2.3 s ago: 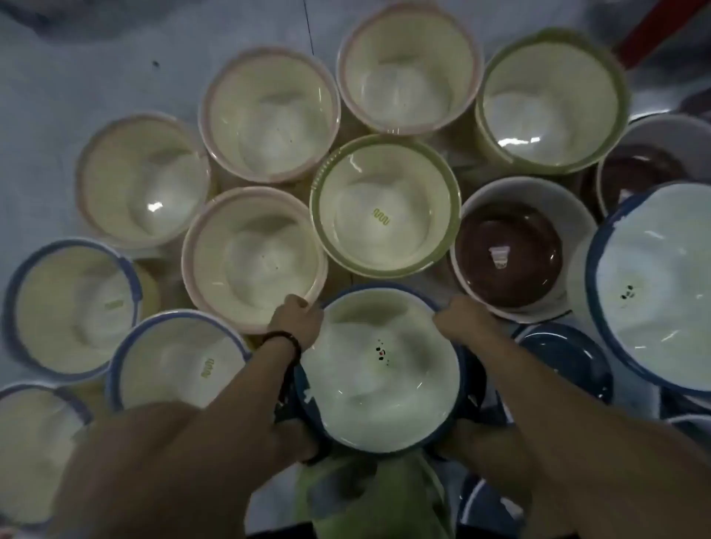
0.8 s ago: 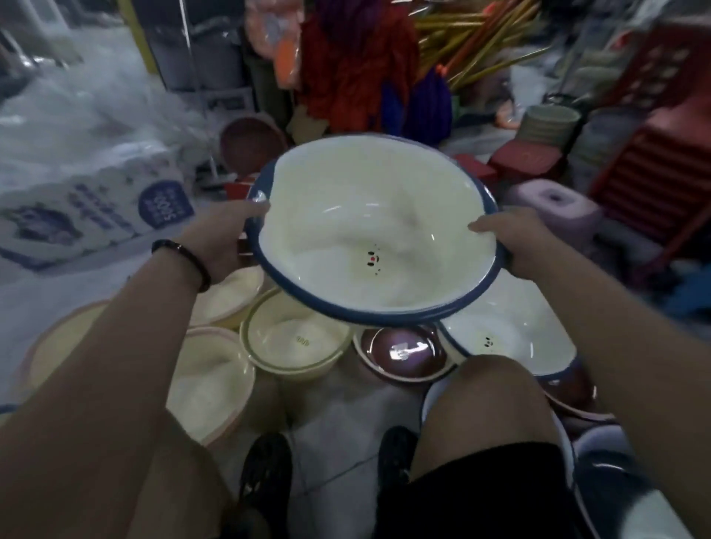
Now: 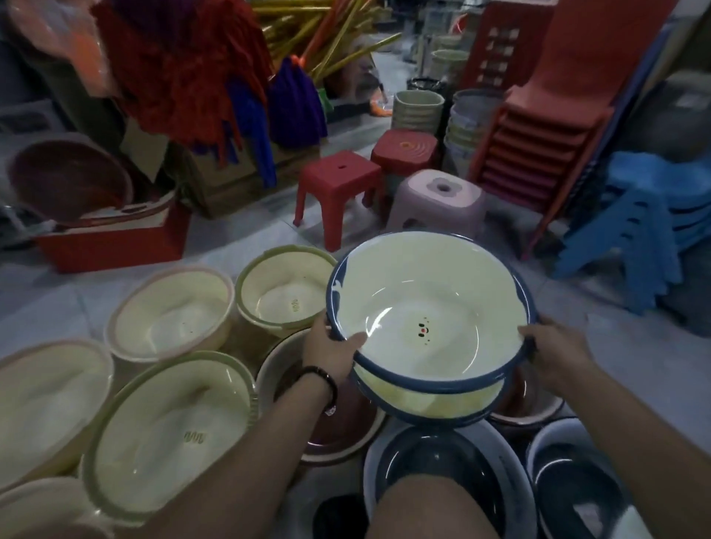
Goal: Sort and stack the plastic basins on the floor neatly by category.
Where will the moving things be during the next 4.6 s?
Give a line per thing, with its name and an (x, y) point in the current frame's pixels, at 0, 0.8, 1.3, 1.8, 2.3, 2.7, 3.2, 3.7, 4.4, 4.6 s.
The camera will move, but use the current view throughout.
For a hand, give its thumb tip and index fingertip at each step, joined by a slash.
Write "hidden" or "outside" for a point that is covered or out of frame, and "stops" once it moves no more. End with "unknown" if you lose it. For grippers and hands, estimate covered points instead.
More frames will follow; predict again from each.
navy-rimmed cream basin with face print: (430, 312) (426, 348) (417, 342) (417, 342) (417, 342) (417, 342) (417, 342) (417, 342) (462, 420) (534, 436)
navy-rimmed cream basin with face print: (431, 402) (431, 402) (431, 402) (431, 402) (431, 402) (431, 402) (431, 402) (431, 402) (460, 424) (531, 441)
navy-rimmed cream basin with face print: hidden hidden outside outside outside (604, 392) (446, 320) (433, 337) (496, 341) (595, 350)
left hand: (366, 338)/(347, 321) (372, 376)/(348, 353) (563, 394)/(539, 398) outside outside/(620, 520) (430, 319)/(435, 328) (359, 332)/(358, 322) (360, 349)/(357, 342) (416, 363)/(400, 349) (494, 357)/(474, 342)
right hand: (520, 337)/(517, 318) (497, 386)/(497, 363) (695, 512)/(691, 507) outside outside outside (530, 326)/(529, 327) (511, 347)/(510, 349) (529, 395)/(526, 403) (581, 429)/(572, 427)

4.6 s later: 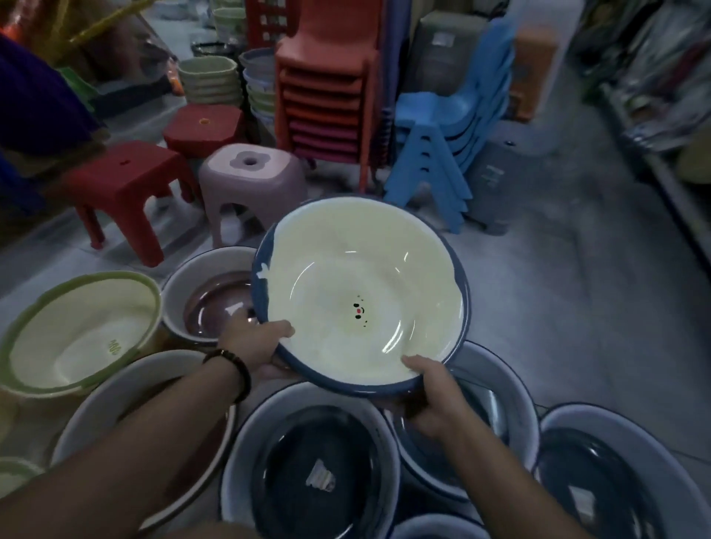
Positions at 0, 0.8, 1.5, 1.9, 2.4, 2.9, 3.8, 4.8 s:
navy-rimmed cream basin with face print: (358, 390) (461, 306) (446, 317) hidden hidden hidden hidden hidden
navy-rimmed cream basin with face print: (358, 395) (456, 311) (441, 321) hidden hidden hidden hidden hidden
navy-rimmed cream basin with face print: (361, 293) (509, 281) (491, 295) (469, 316) hidden hidden hidden hidden
green-rimmed cream basin: (80, 335) (80, 335) (80, 335) (80, 335) (80, 335) (80, 335) (83, 323) outside
left hand: (295, 332)/(277, 322) (415, 364)/(408, 357) (372, 344)/(366, 348) (152, 401)/(154, 401) outside outside outside outside
right hand: (393, 364)/(393, 363) (502, 319)/(521, 334) (491, 326)/(494, 332) (251, 329)/(253, 343) outside (16, 428)/(30, 423) (79, 337)/(103, 331) outside

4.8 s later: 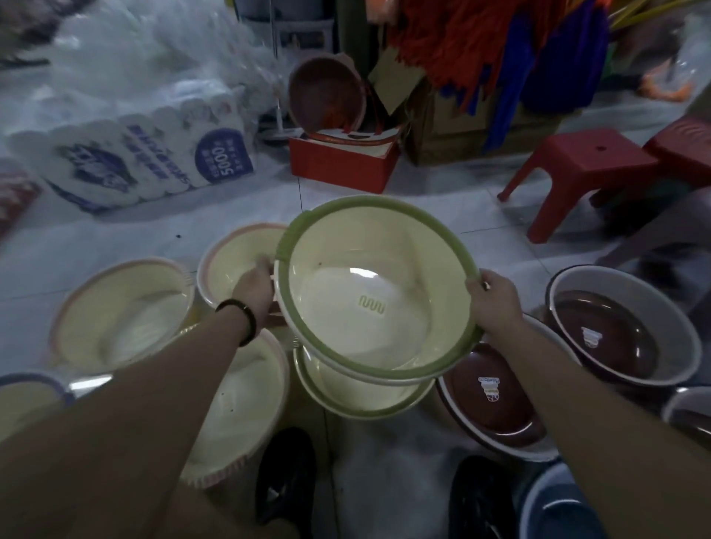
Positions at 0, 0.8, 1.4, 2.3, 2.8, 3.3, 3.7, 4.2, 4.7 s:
green-rimmed cream basin: (378, 288) (364, 354) (362, 370) (377, 438) (377, 465) stops
green-rimmed cream basin: (362, 395) (362, 395) (364, 434) outside outside hidden hidden hidden hidden
pink-rimmed cream basin: (373, 240) (373, 240) (373, 240) (373, 240) (373, 240) (373, 240) (373, 240) (374, 244) (384, 253)
left hand: (267, 255)/(293, 276) (298, 346)/(296, 333) (307, 335)/(303, 314) (291, 457)/(288, 424) (316, 426)/(299, 431) (324, 294)/(313, 305) (324, 290)/(315, 303) (335, 281)/(333, 292) (293, 262)/(274, 264)
right hand: (471, 280)/(465, 283) (438, 361)/(434, 353) (430, 369)/(432, 377) (475, 467)/(479, 458) (444, 426)/(455, 430) (384, 285)/(384, 289) (368, 257)/(365, 268) (374, 253)/(374, 266) (434, 271)/(442, 273)

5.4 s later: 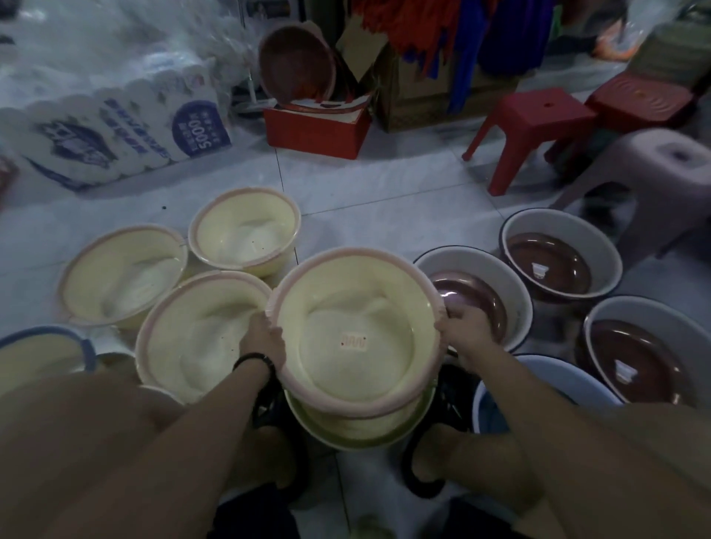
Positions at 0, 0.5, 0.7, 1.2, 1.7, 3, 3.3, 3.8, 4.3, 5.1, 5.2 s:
pink-rimmed cream basin: (355, 331) (360, 366) (360, 374) (359, 368) (359, 368) (359, 368) hidden hidden hidden hidden hidden
pink-rimmed cream basin: (203, 336) (203, 336) (203, 336) (212, 334) (212, 321) (366, 341) (368, 364) (364, 378) (346, 365) (311, 338) (311, 338)
left hand: (273, 330)/(269, 324) (297, 381)/(295, 370) (293, 389)/(287, 385) (231, 377)/(227, 387) (214, 349)/(234, 355) (298, 364)/(283, 354) (307, 393)/(289, 384) (295, 367)/(272, 366) (274, 364)/(266, 331) (219, 226)/(215, 225) (225, 231)/(221, 228)
right hand: (440, 334)/(431, 323) (427, 372)/(421, 352) (425, 379)/(419, 359) (314, 355)/(312, 346) (291, 365)/(294, 359) (439, 328)/(443, 326) (445, 340)/(445, 346) (434, 360)/(436, 360) (415, 353)/(407, 350) (286, 243)/(287, 246) (279, 238)/(278, 238)

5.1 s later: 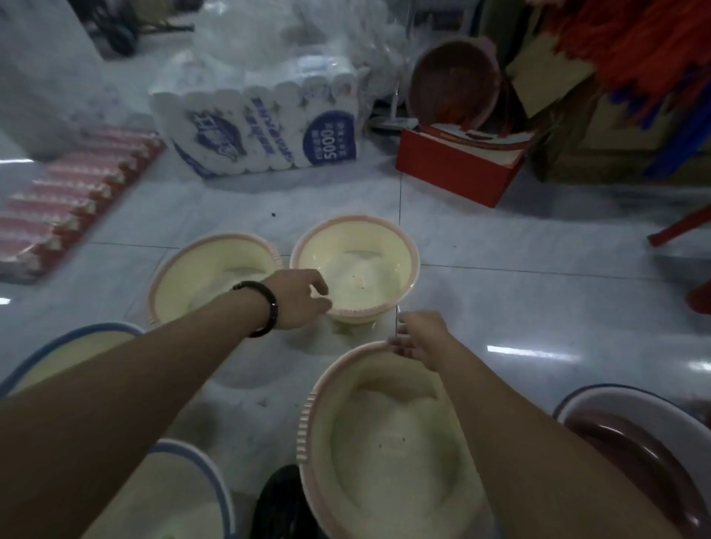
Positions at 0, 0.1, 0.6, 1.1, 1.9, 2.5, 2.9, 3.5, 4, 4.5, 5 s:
pink-rimmed cream basin: (355, 268) (355, 268) (358, 267) (384, 279) (402, 440) (399, 445) (403, 433) stops
pink-rimmed cream basin: (211, 278) (211, 278) (211, 278) (211, 278) (211, 278) (211, 278) (211, 278) (214, 278) (216, 274) (357, 297) (403, 445)
left hand: (330, 300)/(325, 291) (335, 303)/(330, 291) (320, 312)/(315, 306) (267, 258)/(256, 280) (303, 439)/(299, 420) (308, 447)/(298, 420) (199, 322)/(216, 317) (177, 301)/(184, 294) (162, 319)/(110, 319) (215, 323)/(207, 281) (304, 459)/(306, 434)
right hand: (401, 324)/(400, 326) (392, 310)/(390, 306) (375, 283)/(382, 294) (473, 251)/(471, 259) (508, 427)/(511, 427) (464, 422)/(472, 410) (297, 366)/(294, 363) (222, 318)/(241, 318) (267, 304)/(280, 293) (463, 354)/(506, 323) (512, 459)/(506, 447)

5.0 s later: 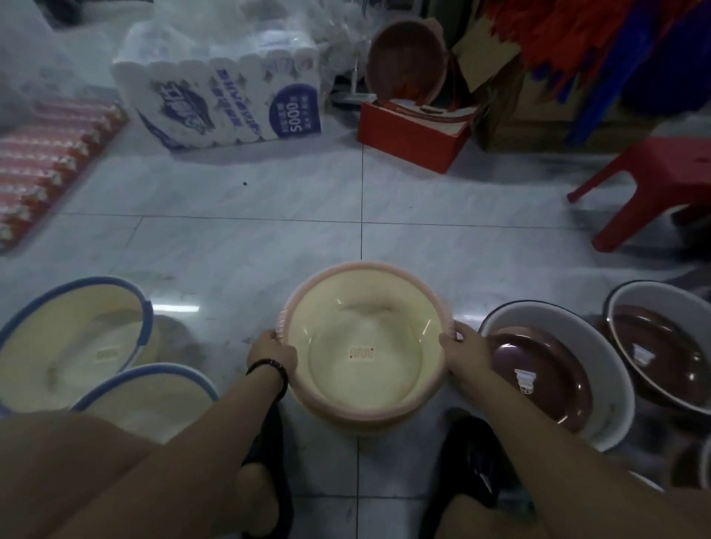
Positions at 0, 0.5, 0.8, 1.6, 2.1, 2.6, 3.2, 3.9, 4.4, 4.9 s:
pink-rimmed cream basin: (364, 342) (362, 347) (343, 336) (343, 336) (343, 336) (343, 336) (343, 336) hidden hidden hidden
blue-rimmed cream basin: (150, 398) (150, 398) (150, 398) (116, 472) (117, 459) (168, 265) (354, 302) (363, 343) (363, 346) (348, 346)
left hand: (288, 354)/(289, 340) (299, 363)/(293, 362) (256, 270)/(252, 275) (43, 508)/(27, 504) (17, 511)/(27, 504) (45, 336)/(49, 332) (250, 303)/(249, 301) (289, 357)/(283, 358) (286, 363)/(268, 356) (7, 348)/(7, 341)
right hand: (443, 340)/(440, 334) (408, 358)/(439, 347) (345, 313)/(358, 312) (127, 414)/(161, 408) (143, 412)/(173, 369) (273, 280)/(297, 261) (445, 292)/(454, 291) (441, 340)/(437, 338) (426, 348)/(447, 330) (166, 378)/(174, 378)

